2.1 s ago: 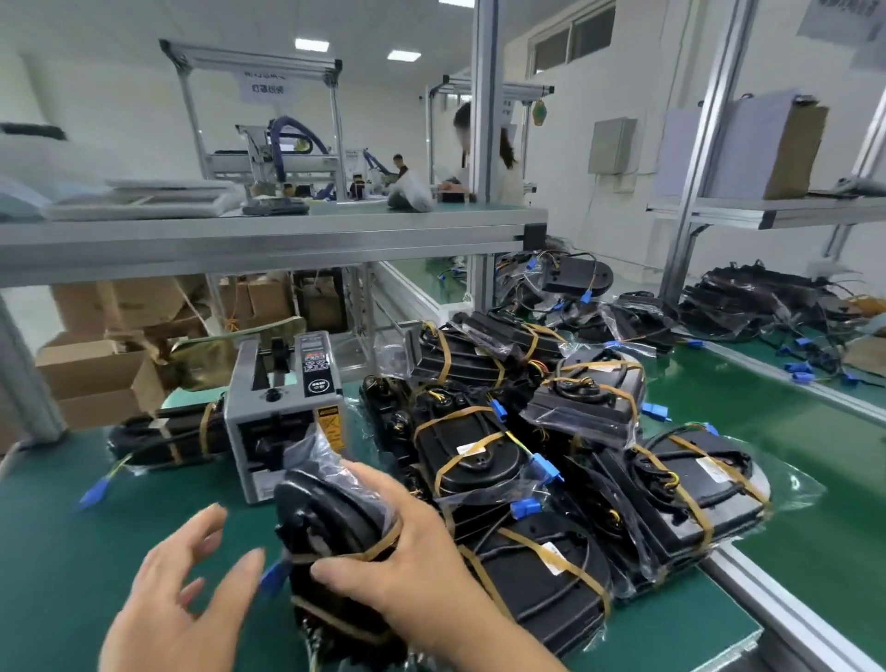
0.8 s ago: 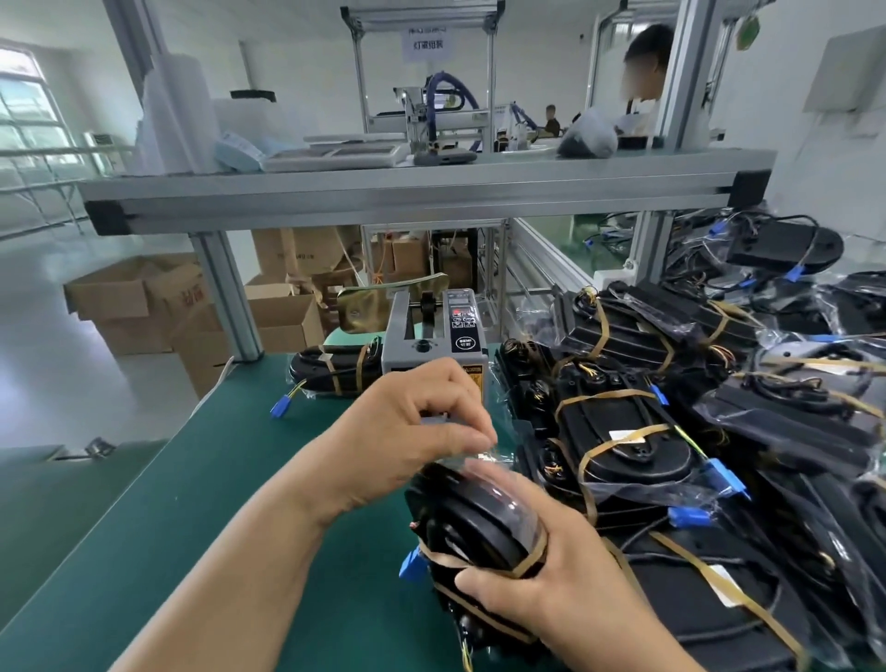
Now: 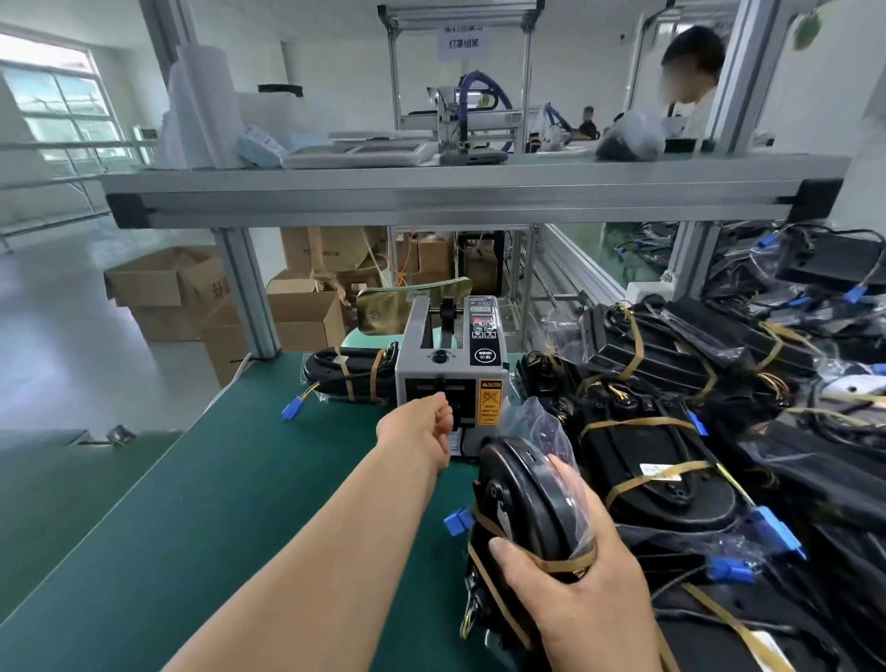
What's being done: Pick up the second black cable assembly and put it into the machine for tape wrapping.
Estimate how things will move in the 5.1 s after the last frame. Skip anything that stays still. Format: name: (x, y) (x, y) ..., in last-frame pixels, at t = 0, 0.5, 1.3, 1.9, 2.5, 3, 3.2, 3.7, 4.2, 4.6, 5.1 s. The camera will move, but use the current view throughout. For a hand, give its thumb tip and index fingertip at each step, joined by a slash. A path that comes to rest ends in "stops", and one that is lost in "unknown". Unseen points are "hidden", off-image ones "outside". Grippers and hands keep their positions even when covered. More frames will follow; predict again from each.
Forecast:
black oval cable assembly with tan bands and clear film: (529, 540) (534, 541) (491, 569) (488, 566) (488, 563) (481, 566) (482, 566) (487, 567) (505, 572) (488, 568) (439, 564)
left hand: (448, 401)/(444, 405) (444, 400)/(442, 399) (468, 483)/(458, 501) (460, 483)/(453, 506) (463, 496)/(456, 498) (455, 497)/(431, 503) (462, 492)/(430, 511) (456, 469)/(430, 504) (468, 515)/(425, 450) (447, 559)/(469, 473) (436, 586)/(460, 479)
right hand: (479, 564)/(528, 458) (493, 563)/(534, 465) (447, 605)/(483, 484) (446, 604)/(480, 488) (442, 605)/(476, 489) (439, 610)/(475, 491) (444, 613)/(476, 489) (445, 612)/(470, 491) (470, 597)/(497, 490) (499, 600)/(509, 474) (482, 593)/(504, 484)

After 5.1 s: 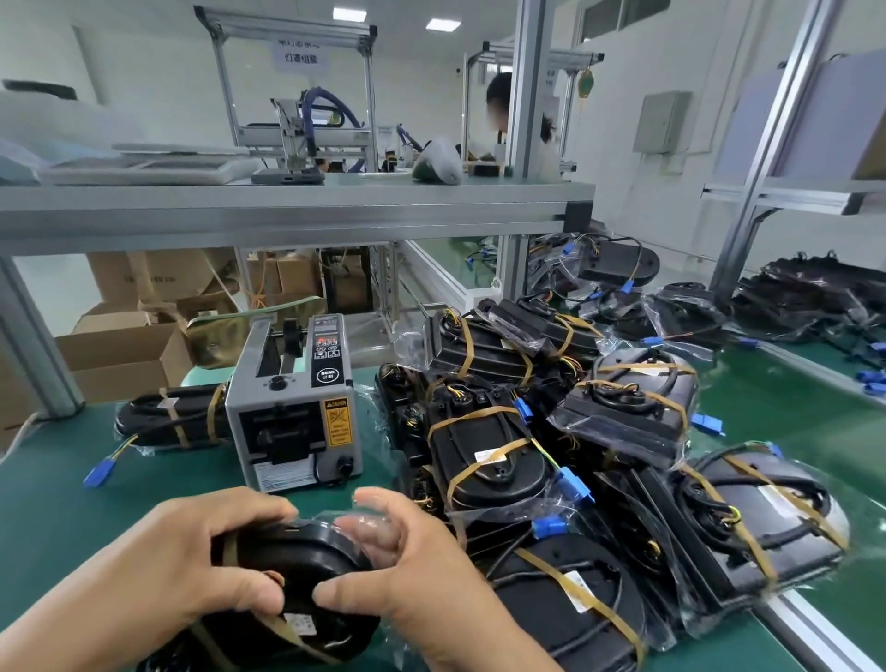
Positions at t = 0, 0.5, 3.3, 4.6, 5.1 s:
black oval cable assembly with tan bands and clear film: (274, 607) (300, 613) (317, 556) (319, 557) (319, 566)
left hand: (267, 632)/(298, 509) (309, 629)/(325, 533) (264, 443)/(257, 444) (269, 441)/(259, 444) (267, 436)/(272, 447)
right hand: (318, 622)/(349, 502) (338, 639)/(322, 569) (314, 618)/(349, 547) (320, 609)/(359, 522) (326, 615)/(364, 525)

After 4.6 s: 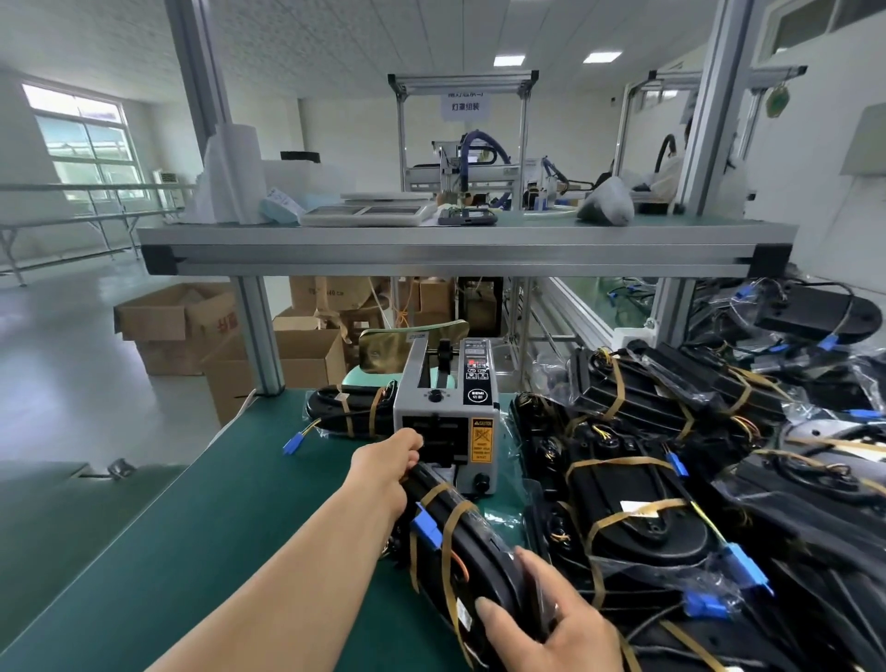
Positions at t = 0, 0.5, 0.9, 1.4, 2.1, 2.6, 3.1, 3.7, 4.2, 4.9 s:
black oval cable assembly with tan bands and clear film: (464, 561) (463, 570) (471, 562) (467, 564) (467, 561) (461, 576) (456, 584) (459, 587) (459, 587) (453, 594)
left hand: (422, 445)/(416, 446) (421, 441)/(425, 451) (430, 434)/(435, 436) (423, 447)/(412, 452) (428, 434)/(417, 435) (470, 534)/(459, 557) (471, 554)/(458, 574) (477, 550)/(457, 564) (463, 553)/(446, 568) (482, 581)/(436, 545)
right hand: (463, 610)/(501, 539) (467, 618)/(504, 544) (464, 617)/(504, 549) (461, 623)/(493, 558) (462, 620)/(492, 580) (452, 642)/(490, 571) (498, 581)/(505, 603) (512, 568)/(511, 598) (511, 570)/(509, 596) (506, 574)/(506, 606)

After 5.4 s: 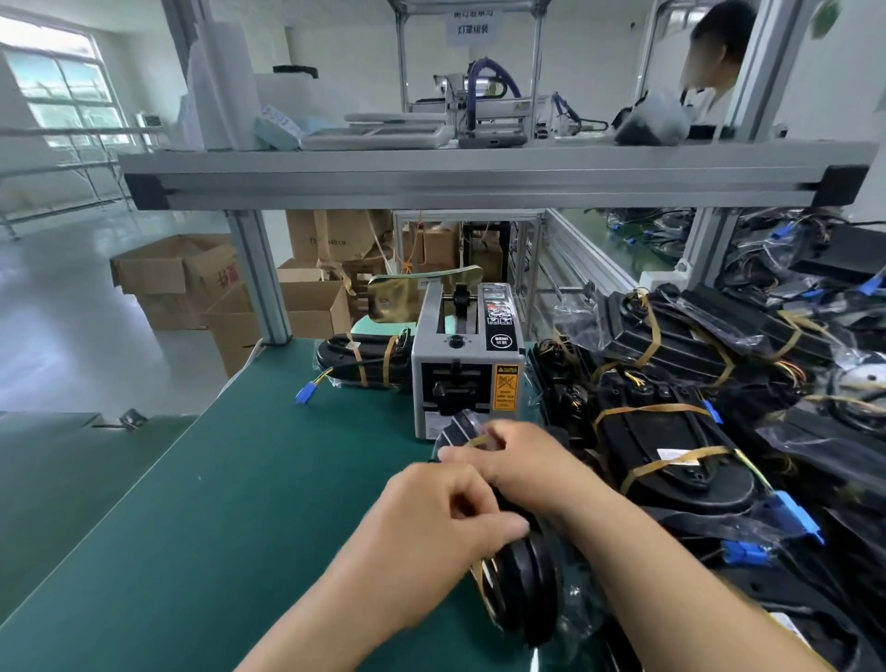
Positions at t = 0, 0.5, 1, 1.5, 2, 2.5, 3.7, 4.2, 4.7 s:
black oval cable assembly with tan bands and clear film: (504, 540) (535, 535) (528, 529) (529, 532) (522, 535) (520, 537) (540, 557) (560, 503) (545, 473)
left hand: (529, 523)/(492, 527) (455, 388)/(453, 394) (453, 381)/(446, 385) (488, 403)/(472, 414) (498, 415)/(489, 425) (496, 415)/(483, 425) (499, 421)/(495, 442) (447, 387)/(448, 394) (451, 380)/(451, 386)
right hand: (434, 457)/(463, 451) (501, 434)/(518, 426) (497, 432)/(513, 417) (483, 444)/(495, 422) (473, 455)/(476, 442) (469, 452)/(480, 452) (452, 459)/(494, 461) (544, 424)/(560, 373) (525, 468)/(550, 405)

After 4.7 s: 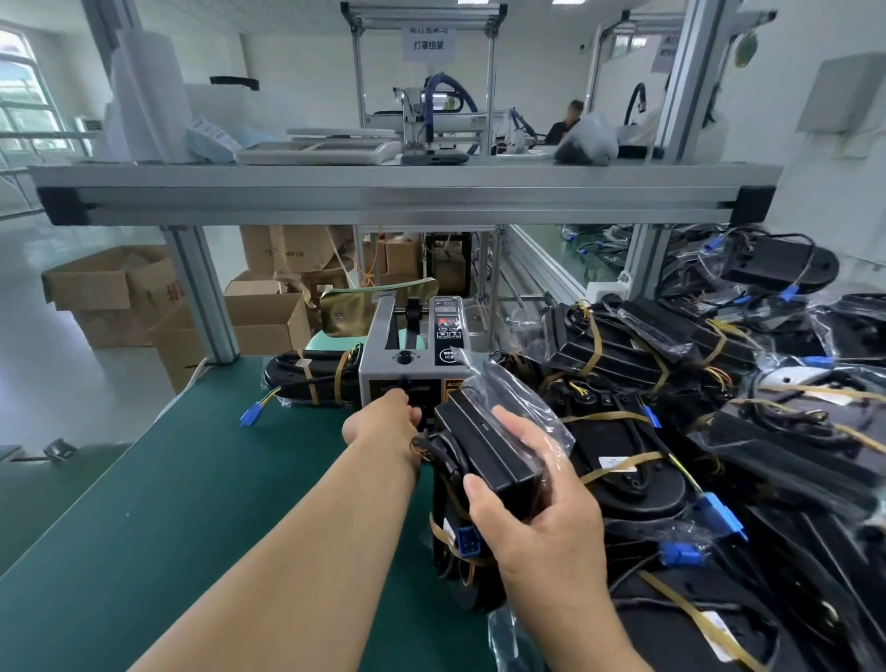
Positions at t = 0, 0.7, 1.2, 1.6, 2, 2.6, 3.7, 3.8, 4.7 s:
black oval cable assembly with tan bands and clear film: (485, 492) (473, 503) (478, 500) (470, 519) (468, 521) (465, 524) (457, 535) (465, 530) (443, 548)
left hand: (401, 397)/(401, 403) (412, 422)/(414, 453) (445, 446)/(443, 458) (457, 451)/(455, 465) (457, 447)/(453, 461) (452, 450)/(438, 440) (464, 472)/(416, 433) (413, 438)/(383, 416) (435, 524)/(450, 471)
right hand: (466, 488)/(488, 422) (463, 546)/(464, 455) (466, 545)/(464, 461) (456, 550)/(457, 459) (450, 551)/(453, 463) (447, 551)/(451, 463) (440, 586)/(445, 474) (454, 580)/(462, 478) (494, 504)/(476, 481)

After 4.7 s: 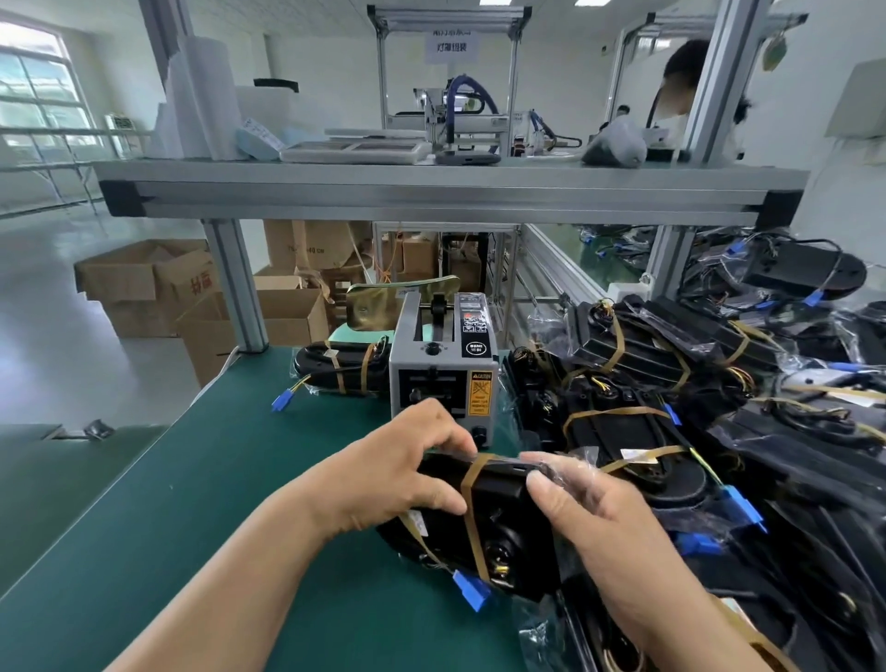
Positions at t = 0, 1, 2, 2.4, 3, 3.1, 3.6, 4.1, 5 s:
black oval cable assembly with tan bands and clear film: (473, 524) (508, 483) (490, 517) (489, 517) (496, 516) (495, 516) (497, 514) (495, 517) (532, 500)
left hand: (464, 503)/(479, 454) (426, 398)/(431, 402) (516, 488)/(504, 502) (520, 493)/(511, 512) (515, 476)/(499, 481) (529, 483)/(502, 482) (509, 484)/(503, 491) (527, 522)/(498, 496) (434, 393)/(434, 400)
right hand: (522, 484)/(506, 463) (557, 491)/(561, 465) (548, 506)/(519, 479) (547, 509)/(517, 486) (544, 508)/(512, 484) (545, 509)/(514, 485) (539, 505)/(509, 487) (495, 456)/(515, 418) (491, 455)/(497, 431)

